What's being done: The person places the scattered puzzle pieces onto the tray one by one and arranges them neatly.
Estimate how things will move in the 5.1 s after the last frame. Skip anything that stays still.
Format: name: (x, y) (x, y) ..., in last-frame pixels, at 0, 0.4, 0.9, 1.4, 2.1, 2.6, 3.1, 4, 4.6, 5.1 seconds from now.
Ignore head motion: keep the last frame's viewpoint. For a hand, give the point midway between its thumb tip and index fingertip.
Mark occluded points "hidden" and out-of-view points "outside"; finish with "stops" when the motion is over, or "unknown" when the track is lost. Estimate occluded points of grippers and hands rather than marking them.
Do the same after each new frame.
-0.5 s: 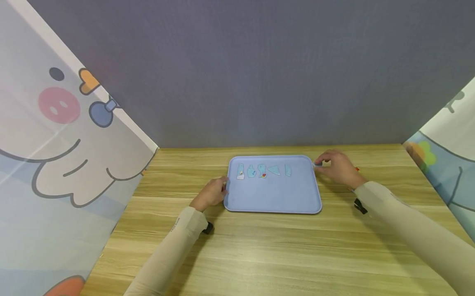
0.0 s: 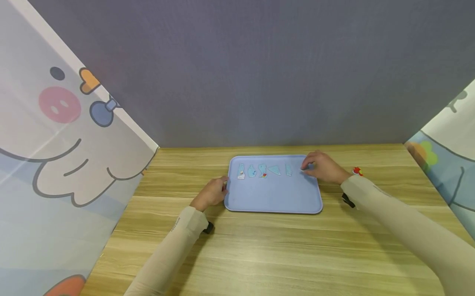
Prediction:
yellow and blue puzzle piece: hidden hidden hidden hidden hidden hidden (356, 190) (347, 192) stops
right hand: (306, 173) (304, 175) (302, 174) (307, 172) (335, 176) (353, 185) (368, 189) (353, 193) (350, 198) (347, 199)

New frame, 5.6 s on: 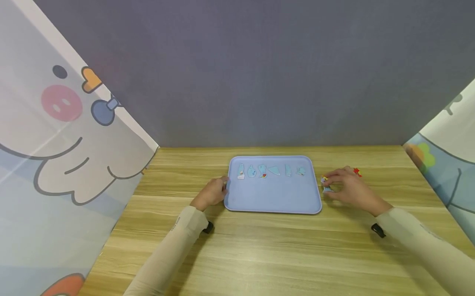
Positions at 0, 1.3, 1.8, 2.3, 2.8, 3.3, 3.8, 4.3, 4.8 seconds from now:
yellow and blue puzzle piece: (326, 184) (264, 185) (244, 189) stops
right hand: (328, 194) (261, 190) (241, 198) (238, 199) (255, 191) (283, 180) (323, 164) (350, 167) (358, 172)

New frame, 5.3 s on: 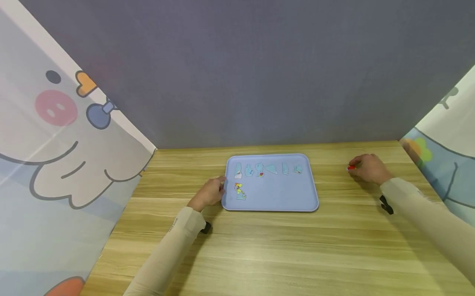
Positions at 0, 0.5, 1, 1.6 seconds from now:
red puzzle piece: (352, 168) (333, 163) (287, 168) (261, 181)
right hand: (354, 169) (334, 166) (288, 172) (262, 186)

